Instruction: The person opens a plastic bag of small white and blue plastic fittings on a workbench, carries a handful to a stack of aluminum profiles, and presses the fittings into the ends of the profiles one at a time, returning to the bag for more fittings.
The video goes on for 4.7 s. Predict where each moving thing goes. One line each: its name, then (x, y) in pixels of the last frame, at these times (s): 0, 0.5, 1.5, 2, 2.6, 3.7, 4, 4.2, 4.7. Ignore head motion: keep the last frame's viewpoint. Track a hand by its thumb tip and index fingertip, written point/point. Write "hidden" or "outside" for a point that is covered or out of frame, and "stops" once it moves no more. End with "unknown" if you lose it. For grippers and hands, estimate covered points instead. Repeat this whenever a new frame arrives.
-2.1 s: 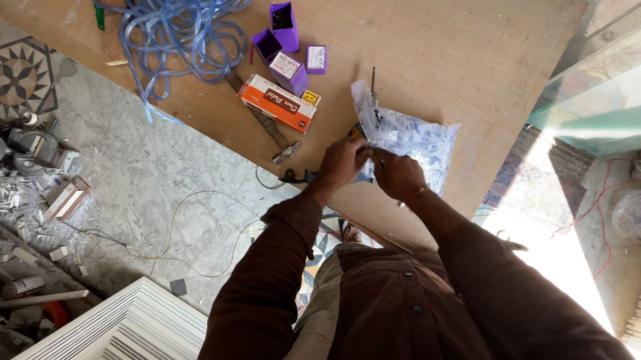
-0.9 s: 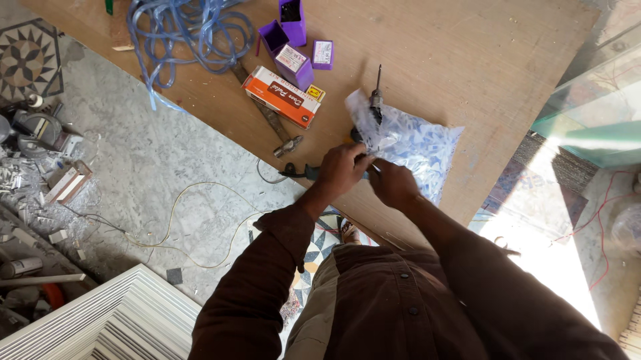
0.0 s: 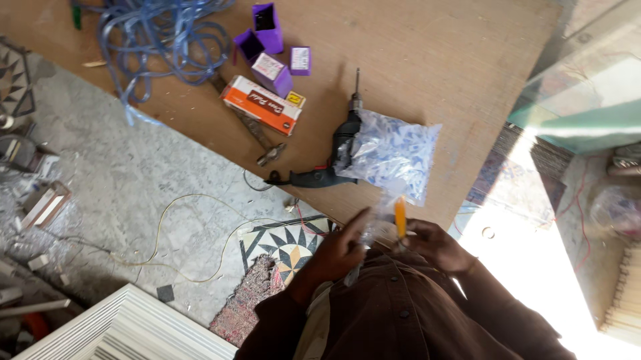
plastic bag of white and blue fittings: (393, 153) (393, 153) (404, 148) (399, 135) (434, 147) (427, 154) (417, 155) (417, 156) (411, 153)
yellow-handled cutter blade: (401, 220) (515, 127) (422, 45) stops
strip of clear plastic: (375, 222) (508, 159) (437, 61) stops
left hand: (361, 249)/(365, 208) (397, 242)/(389, 222) (399, 127)/(385, 133) (477, 145)/(469, 146) (490, 182)/(487, 180) (457, 191)/(452, 195) (457, 201)/(453, 202) (454, 200)/(452, 200) (446, 200)/(447, 190)
right hand: (400, 237)/(388, 236) (523, 133)/(519, 133) (436, 166)/(434, 150) (426, 188)/(436, 150) (488, 150)/(486, 158) (459, 155)/(471, 123) (449, 163)/(449, 114) (445, 177)/(443, 123) (433, 174)/(418, 143)

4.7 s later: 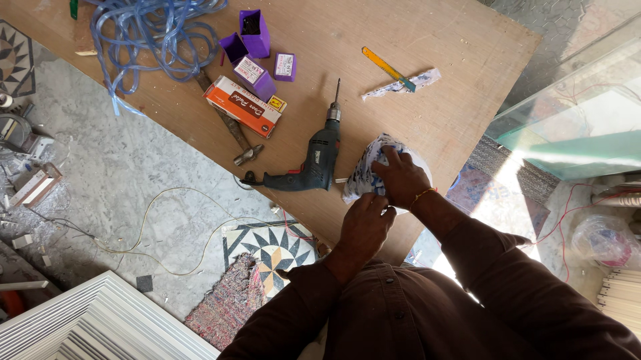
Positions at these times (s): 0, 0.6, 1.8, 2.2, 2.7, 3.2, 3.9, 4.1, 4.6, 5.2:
plastic bag of white and blue fittings: (375, 170) (375, 169) (383, 173) (387, 176) (387, 178) (385, 177) (380, 172) (376, 168) (382, 162) (382, 162)
handful of white and blue fittings: hidden hidden hidden (376, 168) (372, 163) (370, 165) (378, 162) (380, 161) (407, 161) (416, 173)
left hand: (388, 219)/(390, 210) (378, 208)/(376, 203) (383, 189)/(372, 173) (379, 182)/(369, 155) (372, 178)/(372, 139) (365, 173)/(366, 141) (357, 165)/(353, 140) (352, 160)/(345, 136) (364, 175)/(356, 156) (366, 161)/(400, 143)
right hand: (377, 192)/(365, 162) (368, 193)/(360, 161) (365, 170)/(360, 158) (365, 184)/(362, 153) (347, 169)/(358, 149) (359, 182)/(353, 161) (372, 172)/(364, 163) (372, 169)/(362, 161) (388, 172)/(391, 164) (392, 185)/(397, 178)

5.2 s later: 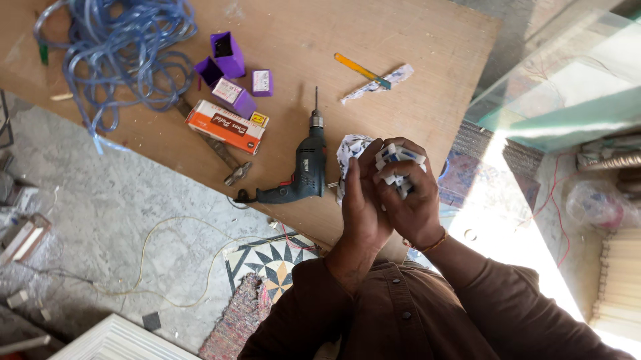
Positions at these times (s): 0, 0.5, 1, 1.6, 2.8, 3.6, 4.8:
handful of white and blue fittings: (399, 168) (463, 238) (577, 308) outside outside outside outside
left hand: (349, 164)/(379, 142) (438, 210)/(471, 203) (548, 271)/(588, 283) outside outside outside outside
right hand: (377, 183)/(381, 175) (445, 243)/(446, 229) (574, 324)/(620, 306) outside outside outside outside

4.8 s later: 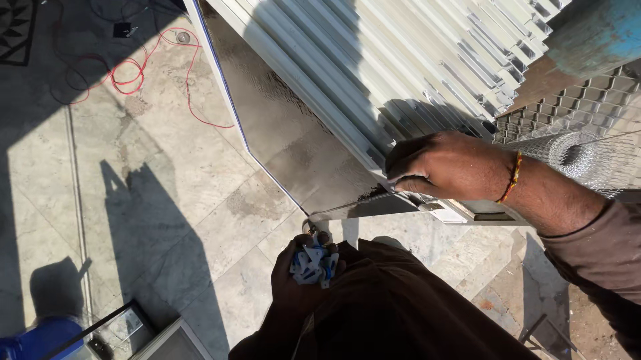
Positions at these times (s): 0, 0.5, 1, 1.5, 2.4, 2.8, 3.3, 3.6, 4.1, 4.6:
handful of white and blue fittings: (314, 264) (365, 253) (375, 245) (372, 236) (383, 236) (389, 248) (398, 243) (396, 243) (397, 241) (406, 242)
white and blue plastic fitting: (394, 186) (391, 163) stops
white and blue plastic fitting: hidden hidden hidden hidden hidden hidden (413, 147) (403, 157) stops
left hand: (290, 242)/(309, 238) (335, 254)/(348, 243) (344, 243)/(359, 232) (341, 231)/(357, 221) (352, 230)/(370, 205) (363, 233)/(377, 214) (370, 234)/(385, 217) (366, 235)/(379, 219) (367, 233)/(381, 216) (381, 226)/(390, 205)
right hand: (400, 192)/(395, 179) (398, 168)/(393, 160) (396, 172)/(389, 163) (399, 173)/(395, 164) (419, 206)/(389, 191) (400, 232)/(382, 220) (427, 155)/(410, 139) (418, 163)/(411, 150) (412, 166)/(394, 154) (421, 220)/(392, 215)

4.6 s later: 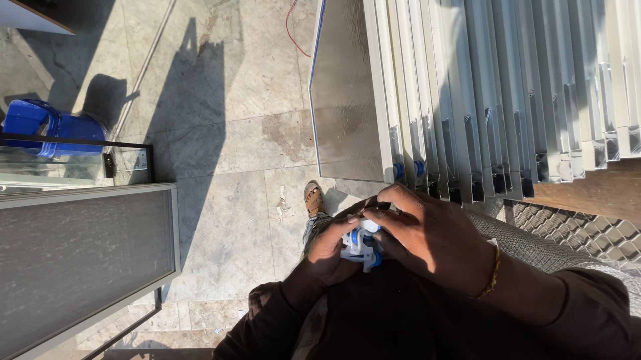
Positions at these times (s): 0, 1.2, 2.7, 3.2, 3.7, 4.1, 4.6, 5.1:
handful of white and blue fittings: (363, 245) (370, 250) (371, 248) (376, 255) (377, 265) (376, 265) (369, 259) (368, 261)
white and blue plastic fitting: hidden hidden hidden hidden hidden (477, 169) (454, 167) (454, 163)
left hand: (354, 217)/(378, 206) (367, 225)/(386, 226) (361, 219)/(381, 218) (370, 228)/(388, 223) (379, 230)/(399, 229) (381, 230)/(405, 235) (371, 228)/(391, 226) (372, 227)/(395, 231)
right hand: (388, 235)/(366, 212) (397, 246)/(392, 225) (415, 245)/(401, 215) (371, 269)/(383, 232) (396, 261)/(396, 231) (468, 178)/(474, 158) (448, 183)/(465, 170) (459, 178)/(457, 156)

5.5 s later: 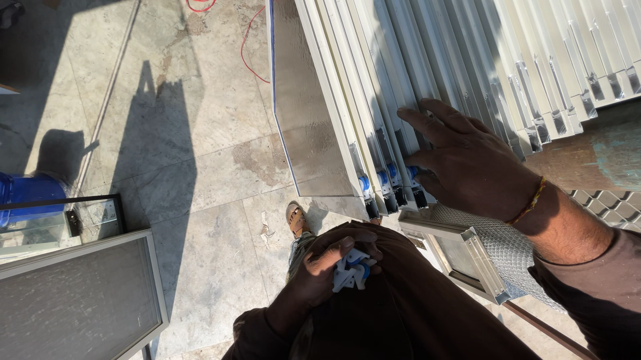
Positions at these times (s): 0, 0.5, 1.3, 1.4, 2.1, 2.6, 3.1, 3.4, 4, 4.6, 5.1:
handful of white and blue fittings: (353, 271) (352, 270) (352, 270) (353, 269) (355, 279) (367, 282) (381, 284) (385, 283) (386, 274) (388, 277) (389, 279)
white and blue plastic fitting: hidden hidden hidden hidden hidden hidden hidden (448, 173) (432, 168) stops
left hand: (347, 237)/(372, 237) (348, 234)/(372, 236) (348, 235)/(372, 235) (347, 234)/(372, 231) (355, 249)/(376, 232) (370, 249)/(380, 251) (387, 250)/(398, 250) (393, 251)/(405, 257) (386, 251)/(390, 225) (395, 253)/(409, 245) (398, 259)/(410, 247)
right hand: (418, 186)/(410, 165) (423, 180)/(411, 161) (419, 186)/(406, 155) (419, 203)/(409, 174) (375, 271)/(370, 251) (398, 283)/(381, 258) (419, 271)/(400, 253) (451, 190)/(438, 164) (437, 179)/(423, 159) (435, 180)/(423, 157) (438, 182)/(425, 142)

